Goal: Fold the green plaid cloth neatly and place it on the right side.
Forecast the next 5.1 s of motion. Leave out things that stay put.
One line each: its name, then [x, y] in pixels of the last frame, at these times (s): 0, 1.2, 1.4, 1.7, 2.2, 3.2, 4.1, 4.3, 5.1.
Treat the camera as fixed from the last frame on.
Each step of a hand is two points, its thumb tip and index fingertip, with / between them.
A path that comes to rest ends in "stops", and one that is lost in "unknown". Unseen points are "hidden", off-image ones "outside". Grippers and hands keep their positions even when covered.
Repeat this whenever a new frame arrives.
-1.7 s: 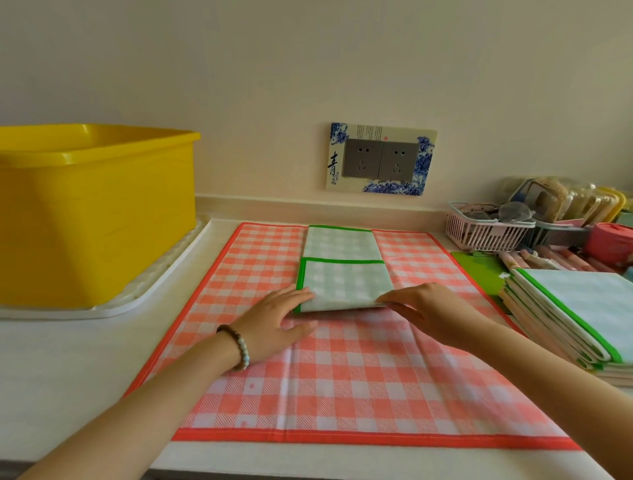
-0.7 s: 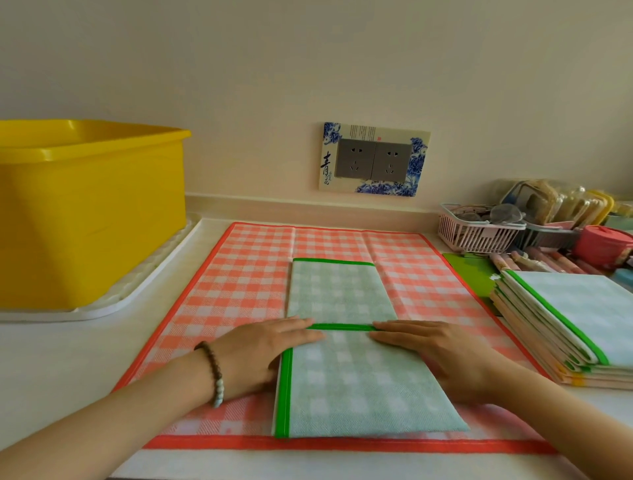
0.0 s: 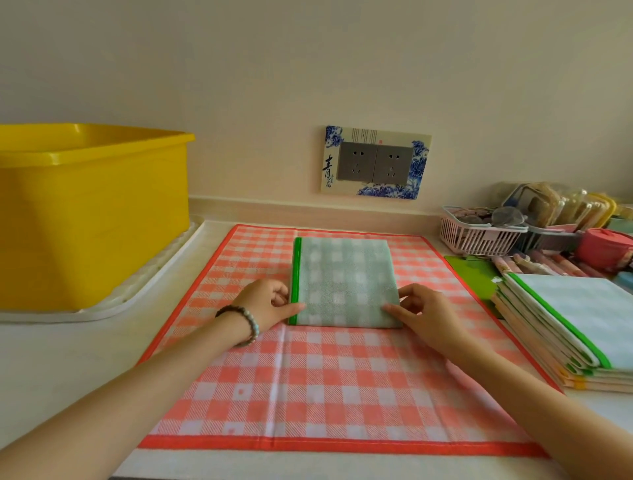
green plaid cloth: [343, 283] [337, 295] [338, 297] [337, 300] [341, 302] [344, 295] [465, 248] [537, 261] [585, 316]
left hand: [306, 304]/[293, 301] [319, 278]/[305, 282] [327, 274]/[320, 259] [324, 278]/[321, 259] [324, 278]/[320, 258] [322, 289]/[297, 260] [411, 238]/[416, 244] [487, 249]/[493, 253] [553, 305]/[537, 309]
right hand: [382, 306]/[391, 301] [347, 294]/[359, 273] [345, 294]/[358, 273] [344, 278]/[345, 266] [344, 273]/[351, 257] [378, 287]/[383, 290] [501, 241]/[494, 217] [586, 257]/[573, 236] [632, 313]/[628, 304]

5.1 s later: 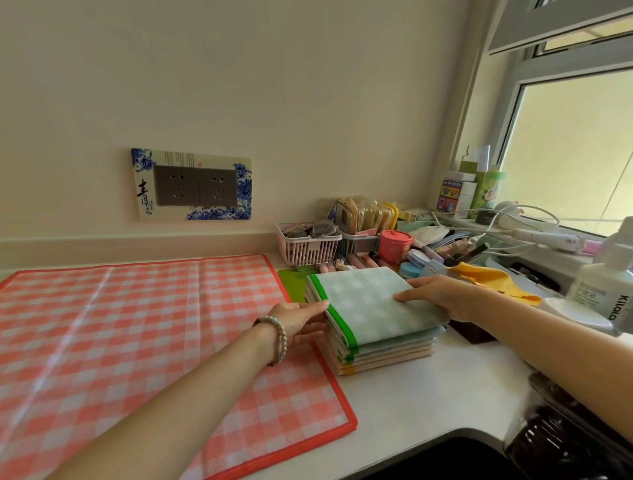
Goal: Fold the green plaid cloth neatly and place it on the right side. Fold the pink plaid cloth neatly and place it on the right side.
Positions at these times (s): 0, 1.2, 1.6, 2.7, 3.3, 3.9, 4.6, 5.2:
pink plaid cloth: [148, 341] [148, 341] [148, 341] [150, 320] [168, 322] [164, 312] [167, 318] [160, 318]
left hand: [331, 304]/[325, 309] [122, 432]/[141, 354] outside/[61, 427] [49, 283]/[52, 276] [113, 340]/[112, 312] [109, 345]/[115, 318] [107, 357]/[116, 318] [120, 358]/[121, 319]
right hand: [390, 297]/[396, 289] [191, 404]/[186, 364] outside/[97, 467] [143, 285]/[149, 282] [154, 288]/[157, 278] [124, 335]/[131, 314] [244, 311]/[254, 294] [124, 348]/[130, 322]

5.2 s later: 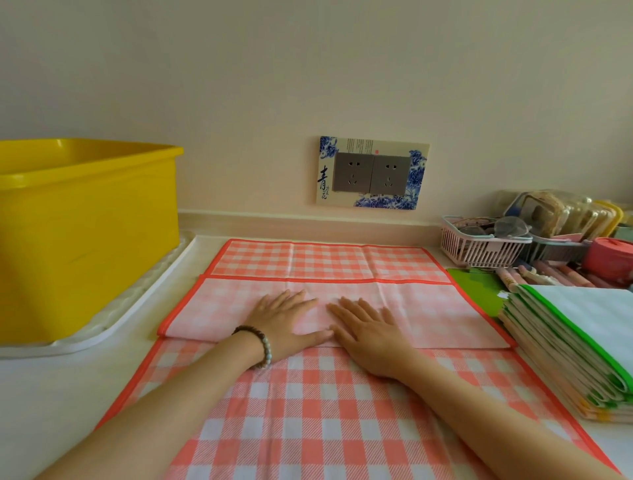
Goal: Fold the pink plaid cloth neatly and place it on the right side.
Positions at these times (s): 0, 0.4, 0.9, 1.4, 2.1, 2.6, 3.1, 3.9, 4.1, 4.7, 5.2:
pink plaid cloth: [331, 297] [323, 301] [324, 301] [331, 295] [346, 309] [345, 315] [337, 318] [336, 317] [332, 316] stops
left hand: [335, 333]/[319, 295] [272, 335]/[275, 298] [294, 348]/[295, 314] [285, 318]/[276, 328] [286, 275]/[274, 282] [323, 316]/[329, 300] [321, 327]/[317, 301] [314, 327]/[311, 299] stops
right hand: [332, 324]/[329, 300] [330, 325]/[328, 299] [331, 325]/[328, 300] [350, 342]/[341, 321] [405, 297]/[404, 308] [377, 288]/[374, 287] [366, 288]/[363, 286] [354, 314]/[361, 293] [409, 316]/[417, 297] [400, 312]/[402, 295] [334, 322]/[339, 297]

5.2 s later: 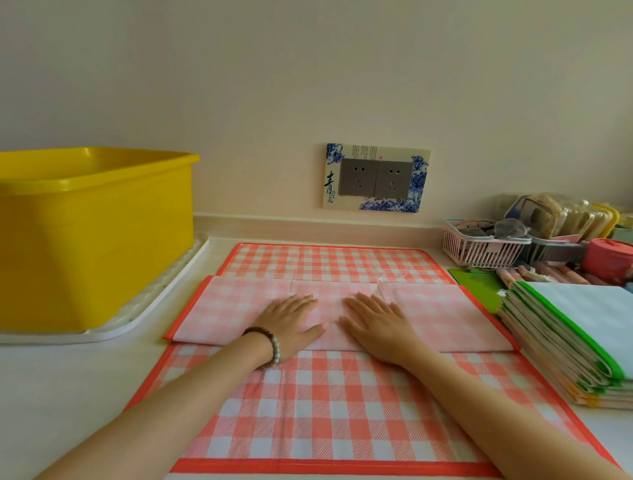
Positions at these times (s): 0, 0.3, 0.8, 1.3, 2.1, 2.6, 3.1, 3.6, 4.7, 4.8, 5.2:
pink plaid cloth: [336, 315] [333, 316] [338, 316] [338, 317] [341, 329] [343, 345] [341, 346] [350, 293] [340, 296] stops
left hand: [326, 323]/[319, 296] [280, 313]/[278, 289] [332, 293]/[321, 281] [341, 274]/[338, 263] [304, 290]/[280, 275] [298, 410]/[307, 332] [289, 427]/[305, 336] [291, 340]/[297, 323] [328, 358]/[332, 326] [329, 359]/[332, 325] [331, 374]/[331, 325]
right hand: [341, 316]/[345, 294] [341, 316]/[345, 294] [343, 318]/[355, 292] [362, 300]/[365, 282] [379, 309]/[395, 282] [408, 352]/[377, 325] [408, 373]/[373, 348] [398, 319]/[393, 332] [342, 357]/[332, 323] [357, 356]/[345, 322] [392, 343]/[376, 322]

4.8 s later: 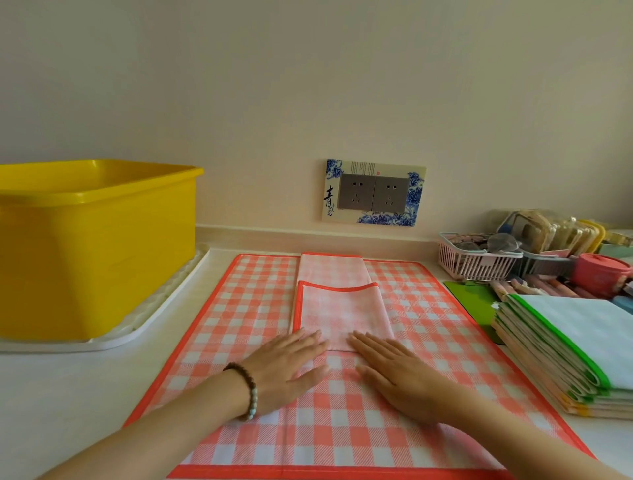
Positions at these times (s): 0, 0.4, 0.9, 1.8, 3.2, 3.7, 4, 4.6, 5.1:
pink plaid cloth: [339, 307] [339, 306] [336, 304] [345, 350] [334, 305] [335, 307] [332, 306] [334, 309] [328, 312]
left hand: [330, 368]/[332, 336] [331, 383]/[331, 335] [311, 348]/[299, 313] [277, 369]/[353, 358] [304, 318]/[289, 284] [305, 317]/[303, 297] [307, 317]/[302, 299] [312, 291]/[309, 276] [313, 292]/[309, 275]
right hand: [357, 365]/[344, 333] [390, 353]/[374, 332] [380, 343]/[359, 324] [398, 407]/[357, 353] [361, 312]/[375, 293] [318, 300]/[315, 283] [337, 307]/[344, 288] [344, 302]/[351, 285] [326, 286]/[328, 274]

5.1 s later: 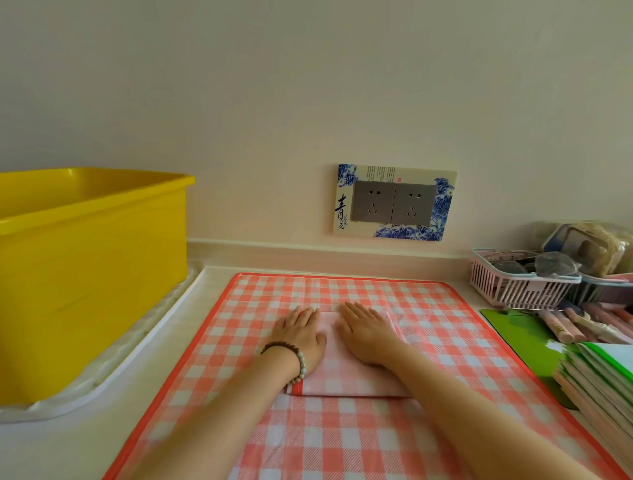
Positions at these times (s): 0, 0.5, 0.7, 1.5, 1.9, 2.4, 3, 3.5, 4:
pink plaid cloth: [341, 354] [352, 352] [357, 353] [361, 344] [485, 327] outside outside outside outside
left hand: [322, 326]/[317, 303] [323, 325]/[316, 302] [321, 336]/[309, 308] [321, 354]/[298, 313] [403, 301]/[409, 317] outside outside [593, 372]/[557, 360] outside/[381, 430]
right hand: [338, 319]/[341, 300] [371, 320]/[383, 298] [390, 328]/[397, 307] [382, 332]/[388, 333] [511, 305]/[497, 287] outside outside outside outside/[396, 447]

